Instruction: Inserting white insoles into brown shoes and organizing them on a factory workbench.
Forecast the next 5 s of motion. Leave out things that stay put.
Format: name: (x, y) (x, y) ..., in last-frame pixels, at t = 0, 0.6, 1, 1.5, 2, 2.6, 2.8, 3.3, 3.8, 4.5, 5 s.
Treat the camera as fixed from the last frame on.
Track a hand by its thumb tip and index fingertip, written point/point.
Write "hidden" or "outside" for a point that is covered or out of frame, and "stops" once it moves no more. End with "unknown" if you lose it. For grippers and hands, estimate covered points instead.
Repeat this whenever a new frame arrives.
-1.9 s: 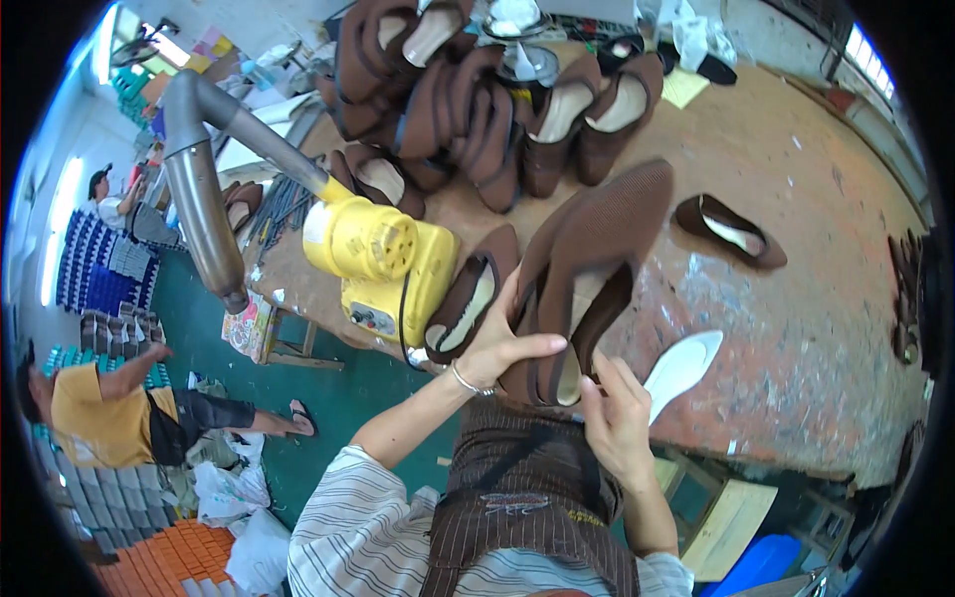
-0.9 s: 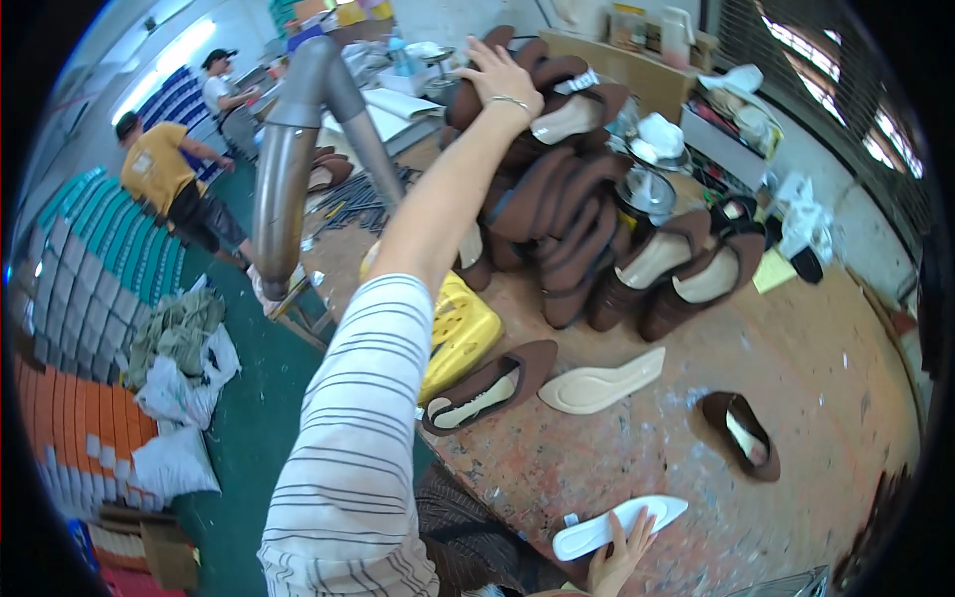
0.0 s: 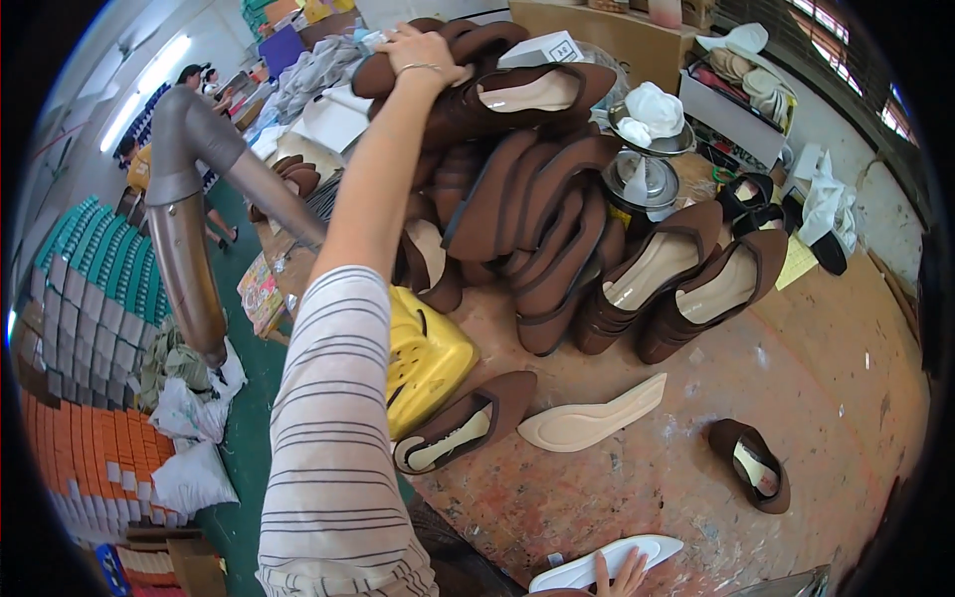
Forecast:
nested stack of brown shoes: (433, 57) (401, 73) (373, 87) (408, 139) stops
white and cream insole: (606, 563) (606, 563) (605, 563) (634, 576) outside (559, 571) (532, 543) (514, 534) (519, 536) (545, 508) (528, 518)
brown pointed flat shoe: (466, 424) (466, 424) (466, 424) (466, 424) (475, 421) (492, 512) (490, 513) (496, 514) (512, 516) (538, 514) (550, 508)
left hand: (461, 69)/(420, 37) (401, 81)/(375, 60) (385, 102)/(377, 94) (508, 215)/(492, 173) (425, 468)/(419, 461) (447, 509)/(459, 489) (449, 533)/(460, 474) (442, 540)/(444, 459) (458, 510)/(478, 488) (496, 566)/(498, 530) (506, 574)/(497, 508)

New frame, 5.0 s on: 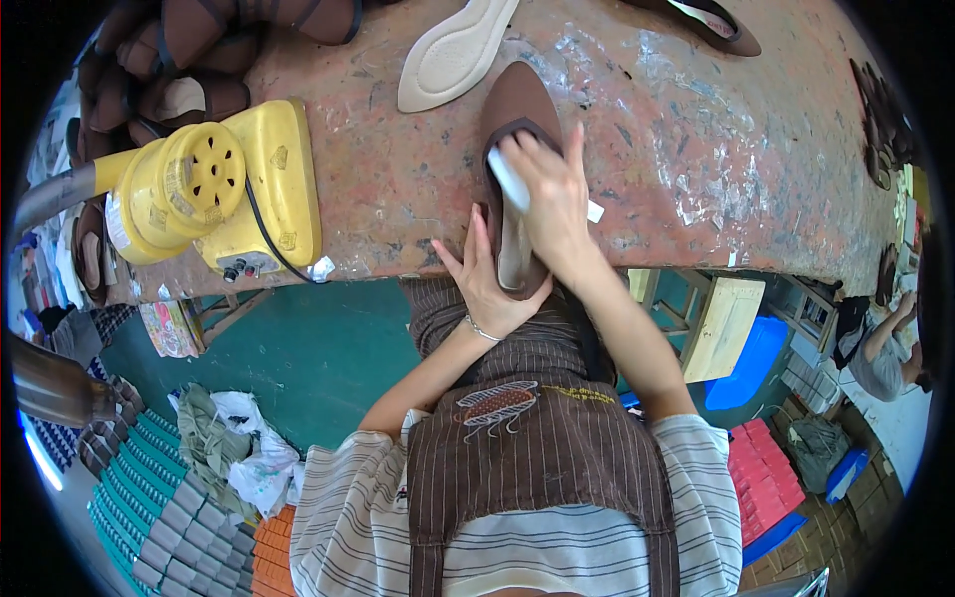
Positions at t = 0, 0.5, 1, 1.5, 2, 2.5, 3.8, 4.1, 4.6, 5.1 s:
white and cream insole: (512, 201) (521, 248) (529, 243) (338, 78) outside outside hidden hidden hidden hidden
brown pointed flat shoe: (521, 172) (523, 166) (525, 159) (332, 84) outside outside hidden hidden hidden hidden
white and cream insole: (457, 52) (457, 52) (457, 52) (457, 52) (506, 67) (656, 138) (520, 212) (507, 219) (511, 220) (514, 208)
brown pointed flat shoe: (704, 22) (704, 22) (704, 22) (704, 22) (704, 22) (704, 22) (509, 191) (508, 188) (499, 186) (498, 195)
left hand: (553, 277)/(468, 212) (551, 267)/(474, 207) (553, 265)/(479, 206) (331, 213)/(267, 174) outside (603, 76)/(602, 88) (456, 252)/(376, 193) (469, 268)/(346, 206) (467, 283)/(363, 197) (419, 228)/(412, 208)
right hand: (520, 186)/(504, 140) (500, 193)/(517, 139) (502, 152)/(505, 136) (557, 23)/(557, 16) (507, 71)/(532, 33) (629, 145)/(646, 87) (469, 246)/(450, 222) (446, 252)/(424, 222) (451, 250)/(429, 221) (464, 254)/(439, 228)

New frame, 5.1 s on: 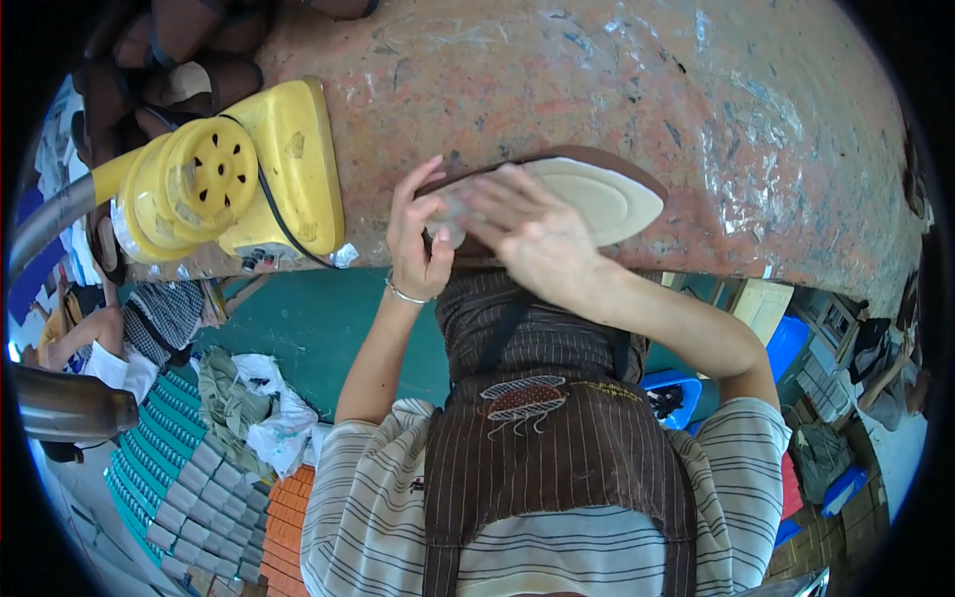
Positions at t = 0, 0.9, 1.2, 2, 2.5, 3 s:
white and cream insole: (552, 203) (561, 164) (556, 155) (555, 189) (574, 231) (578, 245)
brown pointed flat shoe: (537, 194) (560, 168) (557, 166) (574, 160) stops
left hand: (450, 222)/(444, 199) (544, 169)/(511, 151) (533, 155)/(500, 138) (599, 260)/(509, 214) (601, 256)/(511, 211) (592, 249)/(513, 210)
right hand: (497, 248)/(471, 219) (545, 185)/(601, 152) (551, 158)/(607, 147) (579, 172)/(566, 123) (555, 148)/(579, 117) (556, 149)/(562, 141)

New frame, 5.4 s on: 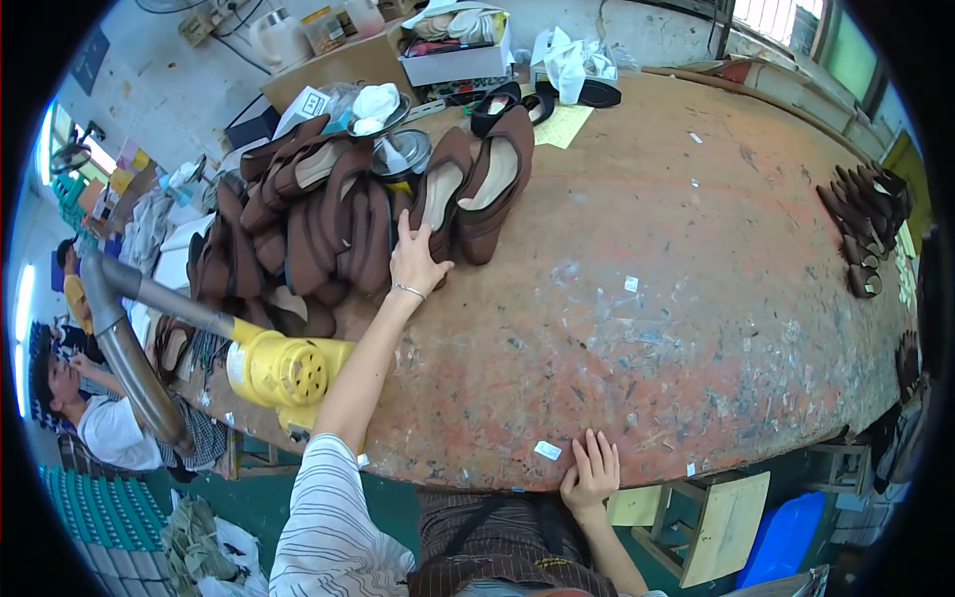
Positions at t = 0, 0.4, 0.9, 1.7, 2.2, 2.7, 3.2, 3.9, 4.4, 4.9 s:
brown pointed flat shoe: (443, 182) (445, 188) (464, 173) (453, 122) hidden hidden hidden hidden hidden hidden
white and cream insole: (491, 175) (491, 175) (517, 168) (495, 127) hidden hidden hidden hidden hidden hidden
brown pointed flat shoe: (497, 164) (497, 164) (520, 159) (496, 125) hidden hidden hidden hidden hidden hidden
nested stack of brown shoes: (440, 197) (444, 205) (465, 186) (451, 127) stops
nested stack of brown shoes: (491, 187) (491, 187) (516, 177) (496, 140) stops
wooden stool: (716, 528) (716, 528) (716, 528) (716, 528) (716, 528) (716, 528) (716, 528) (684, 554) outside outside
left hand: (448, 269)/(431, 221) (453, 266)/(413, 225) (481, 255)/(445, 218) (491, 301)/(457, 251) unknown
right hand: (580, 463)/(580, 439) (570, 421)/(581, 397) (498, 204)/(533, 186) (548, 306)/(558, 270) (631, 455)/(645, 430) (623, 451)/(637, 426) (691, 523)/(690, 523) (656, 588)/(653, 579) outside outside

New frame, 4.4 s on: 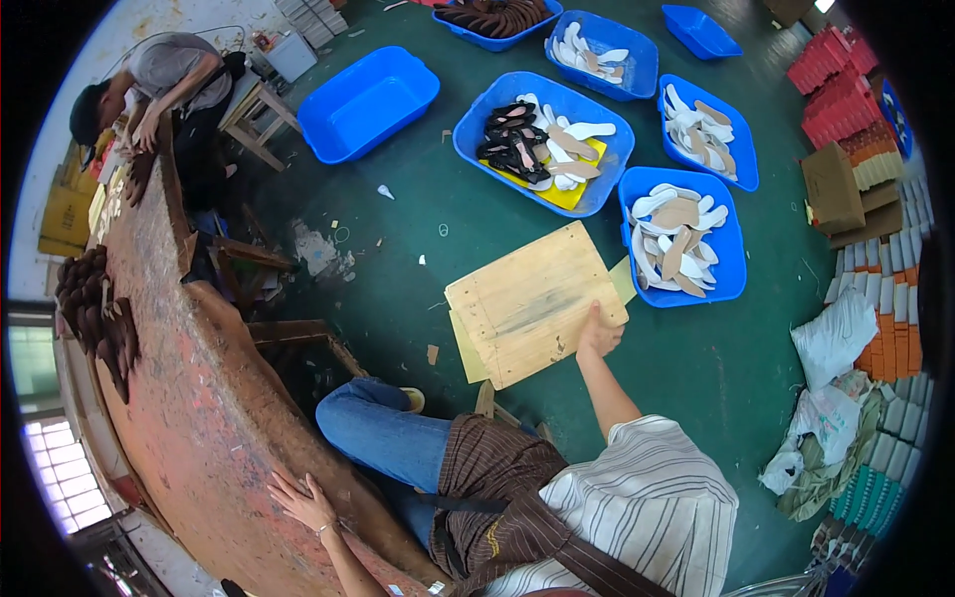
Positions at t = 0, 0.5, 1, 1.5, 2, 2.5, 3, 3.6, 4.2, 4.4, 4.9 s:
wooden stool: (536, 303) (535, 306) (521, 304) (520, 327) stops
large pile of brown shoes: (84, 287) (84, 287) (84, 287) (84, 287) (84, 287) (84, 287) (84, 287) (84, 287) (84, 287) (99, 303) (104, 308)
left hand: (305, 476)/(271, 475) (308, 479)/(274, 476) (332, 498)/(291, 494) (366, 498)/(333, 475) (367, 490)/(340, 468) (321, 446)/(340, 454) (187, 334)/(194, 333) (182, 341)/(192, 335) (84, 385)/(95, 380) (100, 374)/(111, 370) (106, 359)/(118, 356)
right hand: (593, 307)/(611, 316) (507, 289)/(521, 259) (529, 297)/(537, 270) (438, 294)/(442, 292) (256, 226)/(260, 226) (155, 273)/(160, 276) (167, 260)/(173, 263) (162, 266)/(167, 270) (106, 228)/(117, 229) (97, 244)/(105, 248) (105, 247)/(112, 248)

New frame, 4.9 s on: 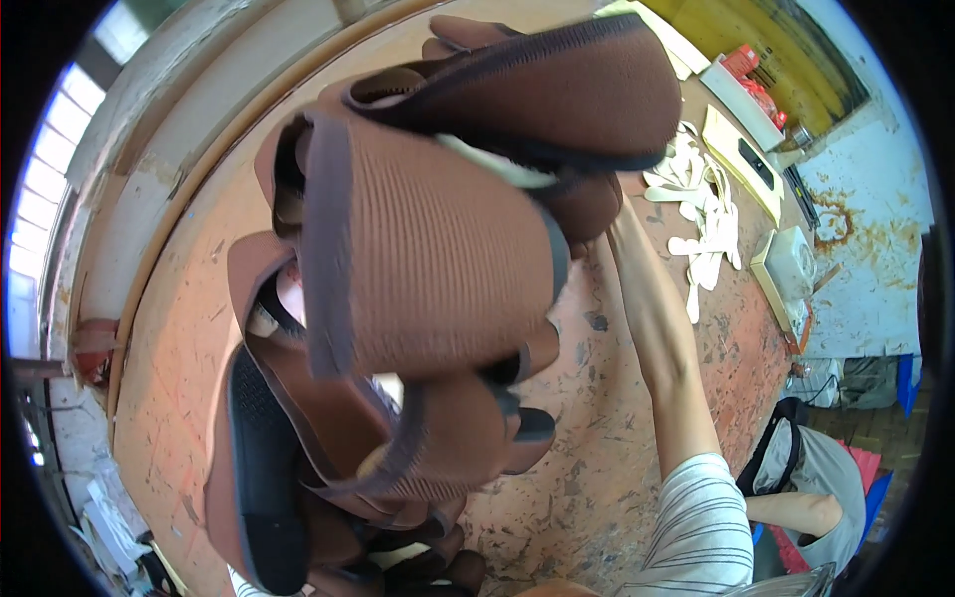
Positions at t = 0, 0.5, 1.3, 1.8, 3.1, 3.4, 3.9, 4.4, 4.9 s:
large pile of brown shoes: (425, 284) (305, 536) (288, 574) (255, 596) (225, 591) stops
brown pointed flat shoe: hidden (498, 377) (498, 377) (498, 377) (534, 382) (521, 569) (497, 550) outside (215, 595)
brown pointed flat shoe: (525, 437) (525, 437) (525, 437) (525, 437) (525, 437) (525, 437) (450, 549) outside outside
small group of brown shoes: (410, 555) (410, 555) (410, 555) (410, 555) outside outside outside outside outside
left hand: (286, 204)/(311, 221) (190, 423)/(220, 428) outside outside outside outside outside outside outside
right hand: (613, 210)/(597, 203) (479, 434)/(476, 395) unknown

